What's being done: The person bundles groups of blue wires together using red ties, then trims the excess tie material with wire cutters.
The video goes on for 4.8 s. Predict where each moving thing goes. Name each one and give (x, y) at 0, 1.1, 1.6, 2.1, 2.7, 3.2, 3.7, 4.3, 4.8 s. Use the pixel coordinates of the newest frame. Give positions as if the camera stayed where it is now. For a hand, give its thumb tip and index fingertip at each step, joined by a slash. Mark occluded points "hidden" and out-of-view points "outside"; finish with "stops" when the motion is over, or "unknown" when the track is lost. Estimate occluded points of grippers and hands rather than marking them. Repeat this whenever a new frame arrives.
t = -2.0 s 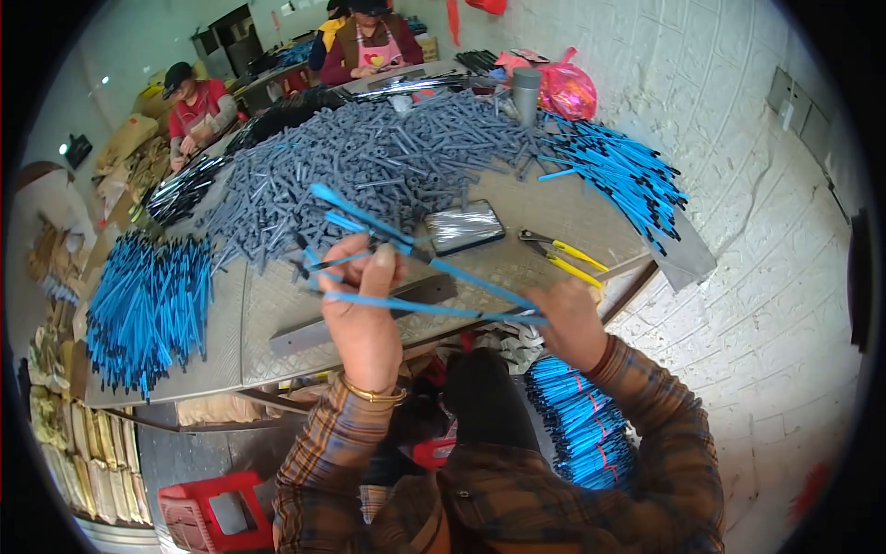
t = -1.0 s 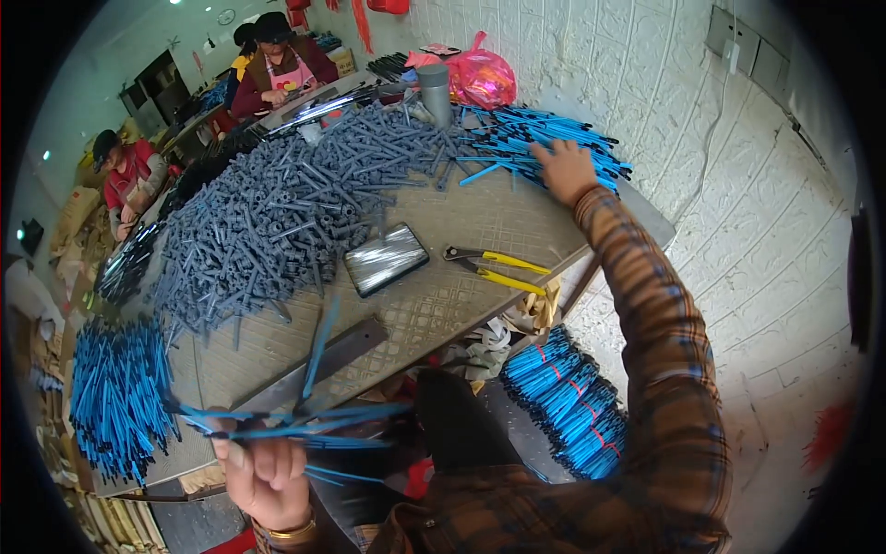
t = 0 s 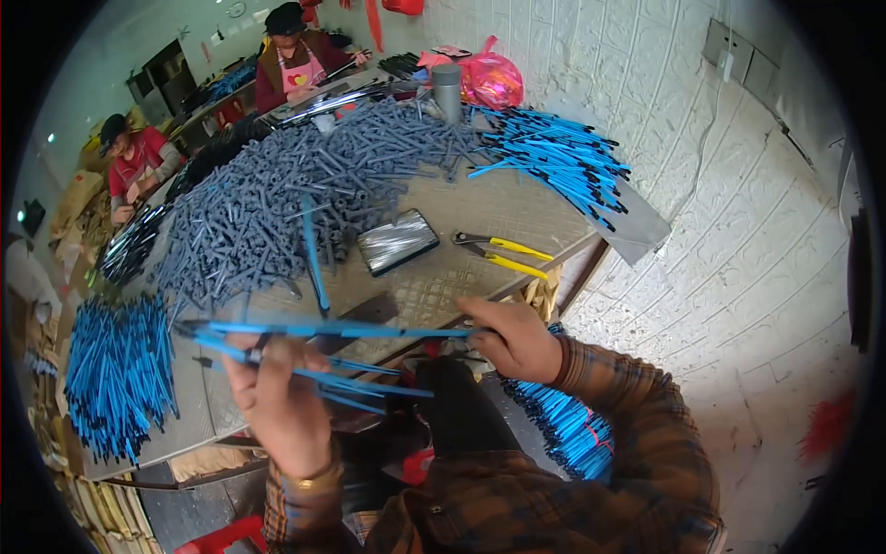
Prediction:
bundle of blue rods with black tips: (298, 360) (283, 329) (286, 356) (304, 371) (288, 408) (283, 343) (287, 390) (297, 365) (283, 348)
left hand: (274, 346)/(256, 330) (271, 324)/(261, 310) (282, 331)/(267, 341) (244, 380)/(240, 351) (289, 402)/(296, 383) (277, 317)/(262, 310) (257, 397)/(258, 374) (293, 358)/(284, 321) (274, 320)/(257, 308)
right hand: (472, 340)/(460, 314) (446, 348)/(458, 347) (446, 387)/(447, 380) (459, 341)/(440, 310) (530, 193)/(545, 198) (457, 377)/(458, 365) (542, 180)/(549, 175) (525, 178)/(528, 172) (466, 319)/(459, 305)

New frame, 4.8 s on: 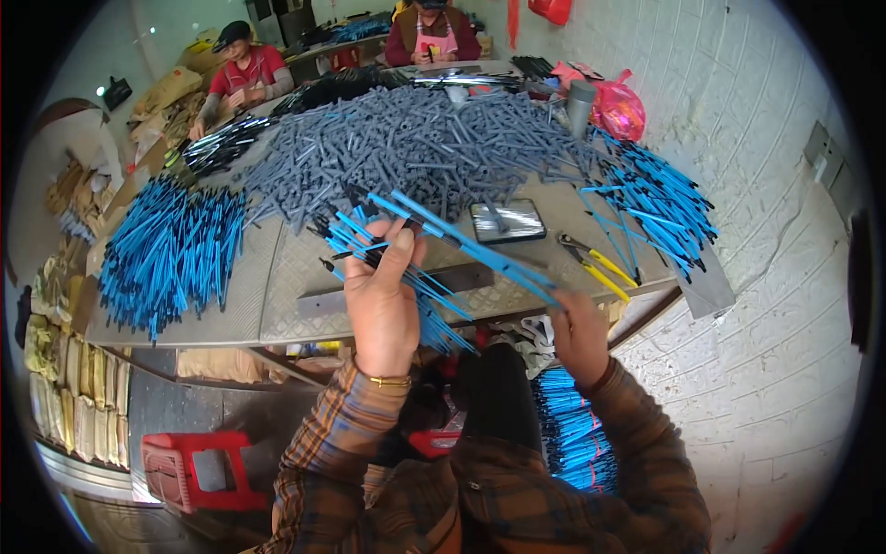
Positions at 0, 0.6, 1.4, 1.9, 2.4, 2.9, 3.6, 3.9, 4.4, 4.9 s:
bundle of blue rods with black tips: (395, 270) (383, 300) (367, 305) (344, 325) (331, 311) (328, 306) (306, 350) (302, 380) (279, 385) (295, 441)
left hand: (397, 241)/(382, 225) (351, 300)/(362, 269) (379, 291)/(362, 274) (348, 317)/(335, 296) (323, 302)/(307, 273) (296, 284)/(289, 265) (323, 384)/(334, 370) (317, 410)/(334, 398) (273, 400)/(298, 408) (340, 449)/(320, 432)
right hand: (557, 307)/(555, 293) (612, 260)/(616, 251) (491, 399)/(496, 393) (475, 408)/(478, 401) (460, 391)/(465, 381) (441, 396)/(444, 380) (480, 223)/(502, 225) (479, 222)/(504, 227) (378, 376)/(335, 290) (369, 440)/(324, 364)

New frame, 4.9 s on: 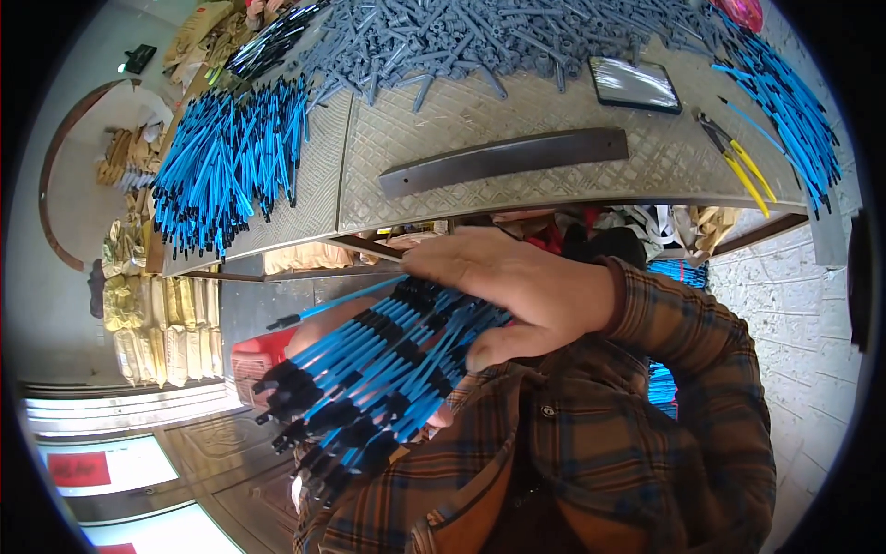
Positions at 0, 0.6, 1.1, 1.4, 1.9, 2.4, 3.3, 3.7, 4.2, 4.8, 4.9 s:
bundle of blue rods with black tips: (381, 367) (427, 393) (378, 362) (381, 369) (463, 213) (486, 217) (481, 187) (483, 192) (490, 193) stops
thin silver wire: hidden hidden hidden hidden hidden hidden (523, 156) (519, 159) (500, 168) (494, 180) (493, 181)
left hand: (436, 370)/(413, 344) (462, 367)/(460, 381) (415, 326)/(459, 380) (447, 348)/(511, 343) (467, 297)/(492, 233) (510, 279)/(524, 228) (505, 204)/(508, 182) (507, 208)/(512, 186) (515, 214)/(519, 195) (516, 222)/(525, 202) (515, 222)/(524, 200)
right hand: (476, 369)/(418, 266) (489, 391)/(431, 308) (535, 317)/(469, 276) (521, 394)/(462, 311) (516, 106)/(510, 101) (639, 84)/(645, 82) (549, 163)/(520, 140) (553, 162)/(521, 142) (547, 178)/(518, 157) (545, 184)/(513, 167) (547, 183)/(514, 168)

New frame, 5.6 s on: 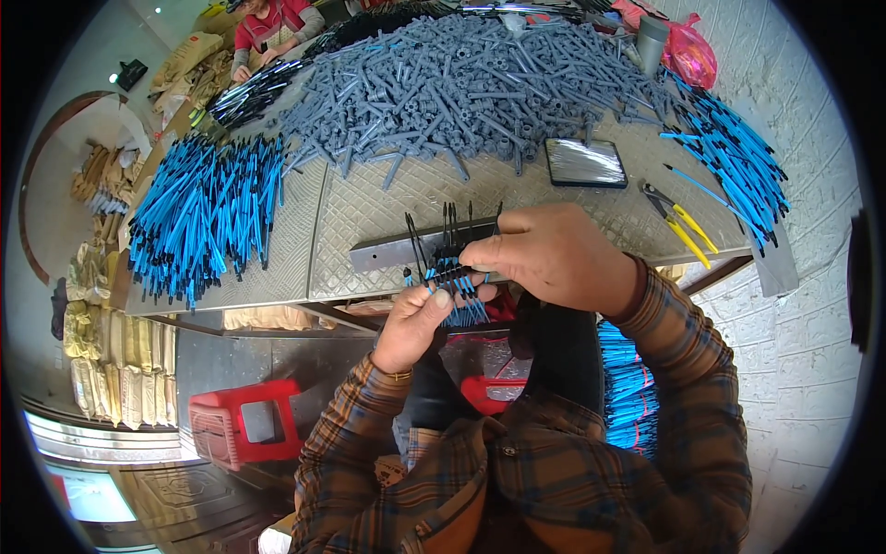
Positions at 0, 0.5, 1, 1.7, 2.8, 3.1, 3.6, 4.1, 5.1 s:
thin silver wire: (450, 273) (445, 277) (443, 282) (433, 260) (444, 270) (451, 274) (455, 286) (452, 286) (466, 304)
thin silver wire: hidden hidden hidden hidden (481, 248) (486, 238) (464, 258) (457, 257) (450, 263)
left hand: (450, 296)/(474, 275) (440, 296)/(459, 305) (457, 305)/(474, 301) (461, 297)/(469, 280) (461, 302)/(470, 286) (464, 304)/(474, 289) (465, 310)/(477, 294) (463, 311)/(475, 290) (469, 321)/(484, 303)
right hand: (498, 273)/(484, 262) (490, 274)/(471, 267) (475, 287)/(472, 269) (571, 156)/(578, 152) (518, 256)/(495, 243) (509, 255)/(504, 241) (490, 265)/(478, 254) (483, 272)/(460, 251) (475, 267)/(457, 254)

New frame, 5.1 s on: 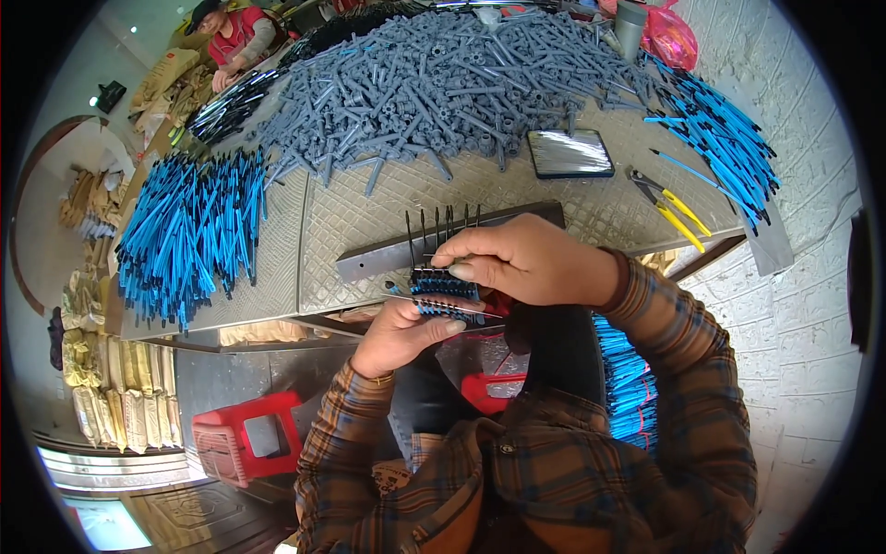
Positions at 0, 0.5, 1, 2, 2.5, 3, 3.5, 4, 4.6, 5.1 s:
bundle of blue rods with black tips: (443, 292) (443, 292) (441, 298) (429, 302) (432, 302) (430, 301) (426, 303) (434, 306) stops
thin silver wire: (457, 307) (443, 300) (446, 300) (426, 301) (424, 294) (421, 291) (420, 299) (429, 300) (444, 307) (449, 316)
left hand: (461, 325)/(475, 305) (458, 325)/(473, 304) (455, 324)/(471, 304) (438, 322)/(456, 299) (445, 326)/(458, 310) (443, 323)/(448, 311) (447, 327)/(449, 315) (452, 330)/(456, 319) (460, 329)/(468, 303) (458, 330)/(465, 307)
right hand: (463, 271)/(442, 259) (459, 261)/(436, 244) (441, 280)/(412, 258) (449, 285)/(413, 274) (452, 283)/(418, 269) (452, 282)/(418, 267) (441, 288)/(410, 274) (449, 293)/(418, 277) (439, 290)/(418, 272) (434, 294)/(412, 275)

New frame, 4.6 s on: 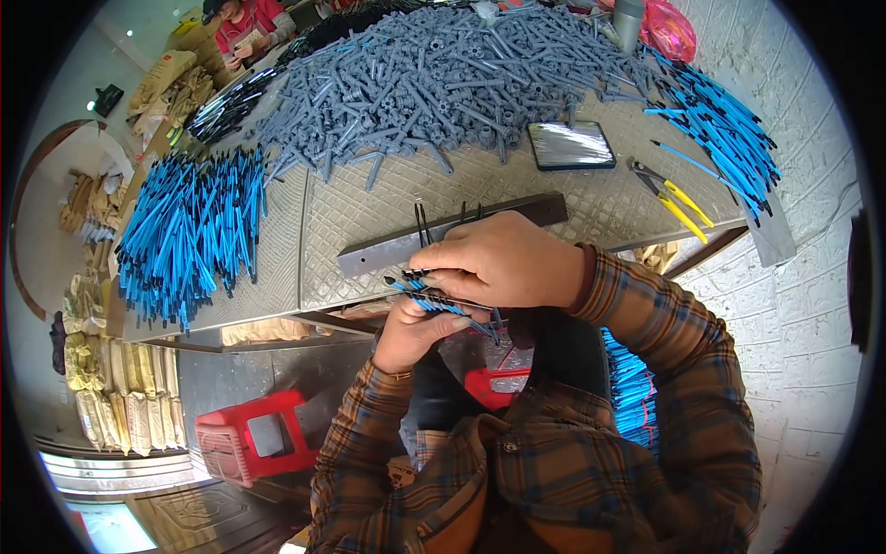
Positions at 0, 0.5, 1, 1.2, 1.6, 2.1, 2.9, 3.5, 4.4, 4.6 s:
bundle of blue rods with black tips: (440, 298) (440, 300) (437, 299) (435, 299) (433, 300) (432, 301) (442, 282) stops
right hand: (444, 282)/(422, 265) (438, 287)/(415, 267) (438, 289)/(414, 265) (437, 288)/(414, 265) (433, 288)/(413, 265) (429, 292)/(412, 268) (484, 269)/(476, 247) (484, 264)/(458, 222) (459, 264)/(415, 254) (460, 265)/(416, 257)

